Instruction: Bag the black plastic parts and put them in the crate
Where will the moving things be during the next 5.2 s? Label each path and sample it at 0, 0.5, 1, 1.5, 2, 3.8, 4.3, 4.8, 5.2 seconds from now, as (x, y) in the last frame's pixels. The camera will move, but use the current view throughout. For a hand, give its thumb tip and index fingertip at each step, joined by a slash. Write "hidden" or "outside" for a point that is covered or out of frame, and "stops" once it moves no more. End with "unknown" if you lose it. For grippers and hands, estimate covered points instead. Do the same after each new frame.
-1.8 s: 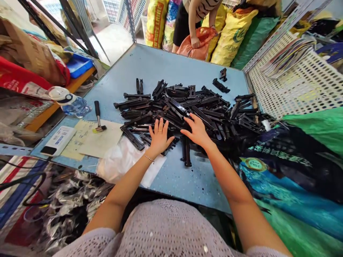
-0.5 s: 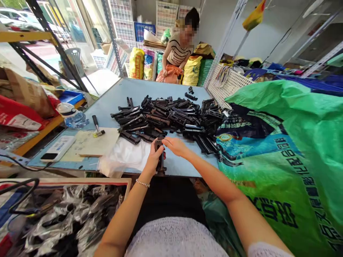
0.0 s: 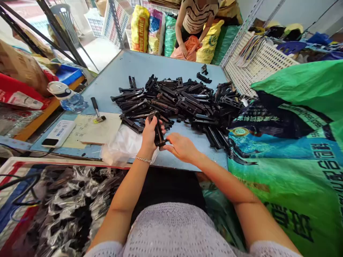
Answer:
orange woven sack: (186, 50) (186, 50) (186, 50) (186, 50) (186, 50) (162, 42) (164, 42) (162, 21) (156, 36)
bunch of black plastic parts: (158, 131) (166, 146) (163, 140) (163, 138) (184, 147) hidden hidden hidden hidden
left hand: (158, 116)/(155, 119) (167, 135)/(162, 132) (165, 128)/(160, 127) (166, 128)/(160, 125) (190, 141)/(185, 131) (149, 40)/(151, 44) unknown
right hand: (164, 145)/(167, 141) (168, 145)/(173, 149) (168, 148)/(172, 152) (169, 145)/(173, 152) (188, 89)/(190, 98) (172, 63)/(172, 65) (187, 57)/(186, 58) (189, 47)/(189, 47) (191, 56)/(192, 56)

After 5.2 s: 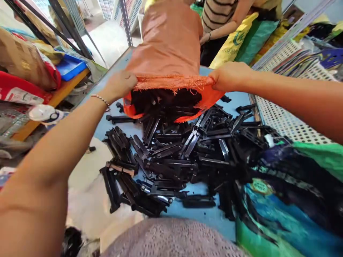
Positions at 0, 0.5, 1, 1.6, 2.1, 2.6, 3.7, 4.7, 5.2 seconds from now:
orange woven sack: (169, 57) (160, 82) (164, 67) (164, 75) stops
large handful of black plastic parts: hidden hidden hidden hidden hidden hidden (179, 195) (169, 196) (225, 151)
left hand: (134, 80)/(133, 88) (135, 128)/(137, 123) (148, 112)/(148, 104) (140, 145)/(137, 124) (138, 230)/(146, 208) (156, 197)/(159, 190) (168, 168)/(169, 157) (164, 198)/(151, 176) (218, 147)/(207, 126)
right hand: (214, 86)/(214, 85) (190, 130)/(190, 122) (190, 123)/(189, 117) (192, 139)/(188, 123) (178, 218)/(172, 193) (181, 196)/(178, 178) (212, 149)/(211, 138) (174, 209)/(169, 176) (224, 153)/(222, 127)

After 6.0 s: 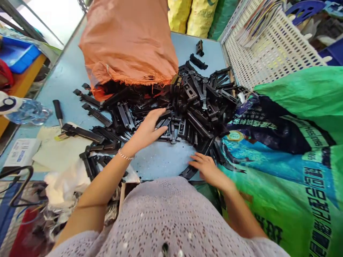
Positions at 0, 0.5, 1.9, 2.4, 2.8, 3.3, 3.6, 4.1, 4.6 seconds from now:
stack of clear plastic bags: (70, 186) (70, 186) (70, 186) (70, 186) (70, 186) (70, 186) (70, 186) (70, 186) (81, 187)
long black plastic parts: (194, 166) (211, 125) hidden hidden hidden hidden hidden hidden hidden
small handful of black plastic parts: (105, 162) (105, 162) (113, 160) hidden hidden hidden hidden hidden hidden
black plastic bracket: (89, 166) (86, 171) (93, 164) (97, 160) (91, 155) (177, 84) hidden hidden hidden
long black plastic bracket: (83, 133) (83, 133) (83, 133) (83, 133) (83, 133) (83, 133) (87, 135) (187, 69) hidden
left hand: (166, 128)/(168, 109) (102, 177)/(93, 168) (101, 171)/(92, 164) (101, 167)/(94, 161) (85, 170)/(79, 166) (93, 168)/(85, 164) (96, 167)/(87, 163) (101, 168)/(96, 161) (83, 186)/(77, 185)
right hand: (201, 166)/(189, 162) (207, 118)/(209, 110) (124, 169)/(111, 156) (186, 91)/(195, 75) (97, 165)/(97, 159) (182, 95)/(185, 87) (97, 129)/(91, 121) (194, 83)/(199, 77) (102, 178)/(96, 175)

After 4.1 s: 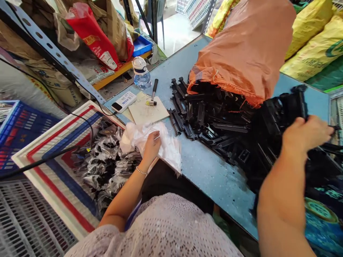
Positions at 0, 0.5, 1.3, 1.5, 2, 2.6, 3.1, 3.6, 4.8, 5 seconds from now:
stack of clear plastic bags: (153, 143) (151, 143) (153, 144) (153, 144) (157, 151) (171, 166) (154, 146) (168, 131) (167, 140) (166, 141)
left hand: (160, 139)/(159, 133) (149, 143)/(145, 139) (155, 151)/(154, 143) (158, 155)/(158, 149) (151, 144)/(149, 144) (170, 169)/(167, 158) (154, 149)/(149, 141) (163, 134)/(159, 128) (140, 119)/(140, 121) (141, 115)/(136, 109)
right hand: (298, 121)/(307, 117) (157, 148)/(153, 142) (163, 143)/(158, 136) (156, 143)/(152, 136) (161, 147)/(158, 140) (180, 173)/(181, 159) (180, 138)/(178, 131) unknown

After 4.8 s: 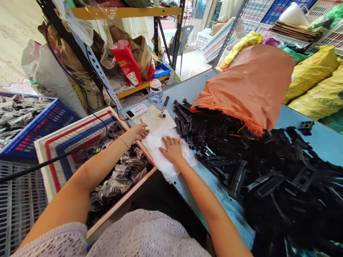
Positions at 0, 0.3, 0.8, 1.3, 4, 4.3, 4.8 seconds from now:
single clear plastic bag: hidden hidden hidden hidden (136, 147) (136, 161) (172, 183)
left hand: (147, 128)/(147, 129) (149, 124)/(146, 119) (153, 112)/(149, 114) (151, 114)/(147, 115) (134, 141)/(134, 141) (130, 163)/(130, 153) (168, 181)/(171, 172)
right hand: (160, 148)/(163, 139) (160, 148)/(163, 140) (159, 146)/(162, 138) (160, 143)/(162, 136) (176, 164)/(179, 154) (167, 171)/(169, 161) (181, 186)/(182, 181)

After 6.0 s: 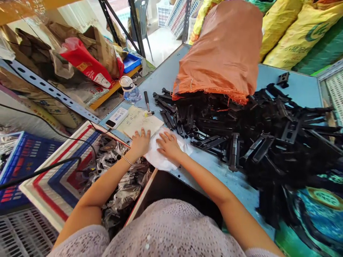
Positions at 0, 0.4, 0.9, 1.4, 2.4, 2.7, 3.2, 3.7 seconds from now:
single clear plastic bag: (158, 148) (157, 148) (169, 148) (169, 148) hidden hidden hidden hidden
stacked black plastic parts: hidden hidden hidden hidden (221, 166) (208, 173) (205, 175) (212, 180)
black plastic part: hidden hidden hidden hidden (268, 151) (268, 151) (270, 150) (222, 184)
left hand: (145, 143)/(148, 131) (144, 143)/(148, 132) (174, 156)/(174, 149) (169, 157)/(160, 139) (229, 163)/(221, 147) (215, 165)/(213, 160) (207, 170)/(203, 162) (220, 169)/(218, 167)
right hand: (159, 150)/(157, 142) (158, 149)/(158, 139) (198, 167)/(193, 160) (226, 162)/(224, 154) (231, 178)/(228, 166) (223, 166)/(216, 175) (267, 149)/(268, 151) (220, 170)/(220, 170)

